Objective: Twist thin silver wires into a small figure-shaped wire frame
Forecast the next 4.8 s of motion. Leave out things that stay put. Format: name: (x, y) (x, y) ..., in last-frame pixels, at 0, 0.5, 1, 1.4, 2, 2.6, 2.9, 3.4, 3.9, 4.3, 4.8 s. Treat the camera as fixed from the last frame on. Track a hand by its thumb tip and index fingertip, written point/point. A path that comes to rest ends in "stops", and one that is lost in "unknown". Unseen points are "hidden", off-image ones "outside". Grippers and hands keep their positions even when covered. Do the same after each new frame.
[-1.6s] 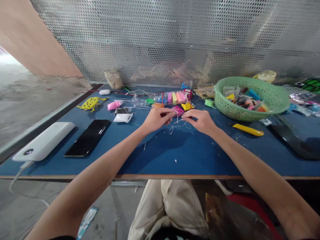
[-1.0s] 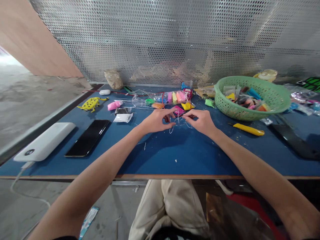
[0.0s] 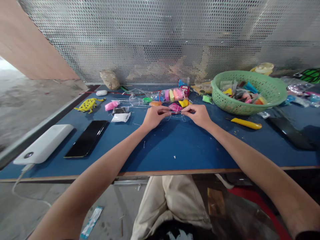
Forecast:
silver wire figure frame: (177, 114) (176, 110) (174, 112) (174, 113) (172, 112) (172, 109) (173, 107) (177, 110) (178, 114) stops
left hand: (171, 114)/(171, 110) (170, 111)/(172, 109) (168, 108)/(170, 107) (169, 107)/(170, 102) (168, 105)/(170, 102) (167, 102)/(168, 101) (166, 102)/(167, 100) (170, 108)/(172, 106) (172, 118)/(173, 116) (171, 114)/(172, 110) (169, 113)/(170, 109)
right hand: (182, 113)/(181, 113) (182, 112)/(181, 111) (179, 115)/(179, 113) (180, 115)/(179, 115) (176, 115)/(176, 117) (177, 114)/(178, 108) (179, 112)/(177, 110) (187, 110)/(184, 110) (187, 115)/(183, 110) stops

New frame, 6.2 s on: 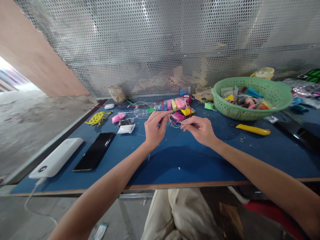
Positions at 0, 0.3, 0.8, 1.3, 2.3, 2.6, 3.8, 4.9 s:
silver wire figure frame: (175, 121) (177, 119) (179, 121) (178, 133) (180, 132) stops
left hand: (168, 116)/(174, 112) (168, 116)/(171, 112) (170, 118)/(172, 116) (171, 127)/(173, 125) (179, 137)/(175, 131) (176, 135)/(174, 134) (179, 136)/(178, 134) (175, 138)/(181, 132)
right hand: (184, 125)/(183, 126) (185, 124)/(184, 119) (187, 124)/(186, 123) (190, 128)/(190, 129) (184, 135)/(184, 130) (186, 131)/(182, 128) (185, 131)/(188, 132) (184, 130)/(186, 131)

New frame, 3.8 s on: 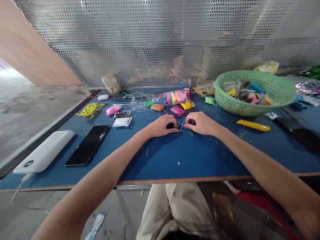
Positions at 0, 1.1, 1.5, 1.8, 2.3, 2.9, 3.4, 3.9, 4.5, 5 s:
left hand: (178, 130)/(177, 129) (174, 132)/(181, 126) (173, 129)/(180, 126) (174, 131)/(180, 127) (175, 132)/(181, 127) (175, 126)/(179, 127) (178, 136)/(180, 125) (179, 135)/(183, 130) (178, 128)/(175, 129) (172, 134)/(176, 134)

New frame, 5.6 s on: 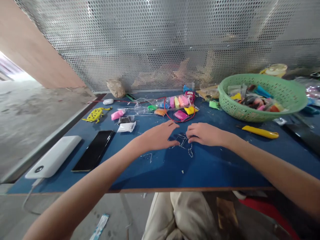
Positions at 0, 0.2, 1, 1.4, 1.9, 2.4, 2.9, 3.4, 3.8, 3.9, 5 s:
silver wire figure frame: (183, 141) (182, 142) (184, 143) (185, 147) (186, 147) (185, 151) stops
left hand: (178, 144)/(179, 128) (181, 150)/(182, 136) (180, 147)/(178, 142) (178, 151)/(179, 151) (178, 151)/(178, 151) (177, 150)/(179, 151) (178, 152)/(177, 151) (180, 154)/(178, 153) (180, 154)/(177, 153) (180, 153)/(177, 154) (178, 154)/(180, 154)
right hand: (188, 140)/(191, 141) (187, 141)/(190, 141) (191, 150)/(191, 140) (194, 152)/(184, 139) (194, 158)/(186, 141) (193, 149)/(191, 144) (191, 147)/(194, 148) (192, 147)/(195, 149) (192, 151)/(195, 150) (192, 151)/(195, 151) (189, 153)/(191, 153)

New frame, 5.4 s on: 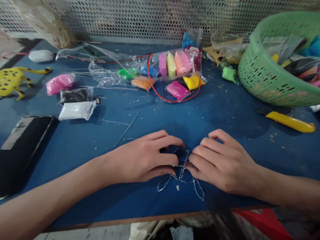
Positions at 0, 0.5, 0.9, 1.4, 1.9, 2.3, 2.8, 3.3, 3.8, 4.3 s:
left hand: (174, 171)/(175, 168) (175, 171)/(176, 170) (172, 165)/(177, 162) (182, 183)/(175, 164) (181, 183)/(171, 168) (182, 181)/(171, 169) (182, 180)/(170, 169) (186, 194)/(184, 150) (184, 188)/(192, 159) (186, 183)/(186, 155)
right hand: (192, 164)/(194, 163) (191, 163)/(201, 167) (193, 168)/(196, 163) (196, 166)/(193, 157) (198, 165)/(197, 165) (197, 165)/(198, 165) (198, 166)/(198, 168) (200, 170)/(200, 164) (198, 166)/(195, 162) (199, 163)/(193, 163)

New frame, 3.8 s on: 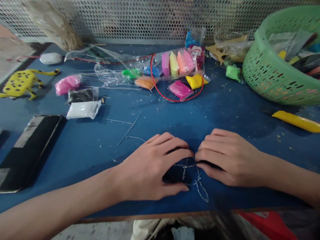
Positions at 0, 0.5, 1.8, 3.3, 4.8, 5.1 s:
silver wire figure frame: (186, 168) (184, 165) (184, 162) stops
left hand: (187, 187)/(194, 158) (188, 182)/(188, 154) (189, 180)/(189, 150) (188, 177)/(192, 152) (166, 164)/(187, 150) (167, 165)/(181, 155)
right hand: (201, 165)/(197, 161) (202, 162)/(196, 162) (201, 168)/(200, 161) (198, 157)/(199, 160) stops

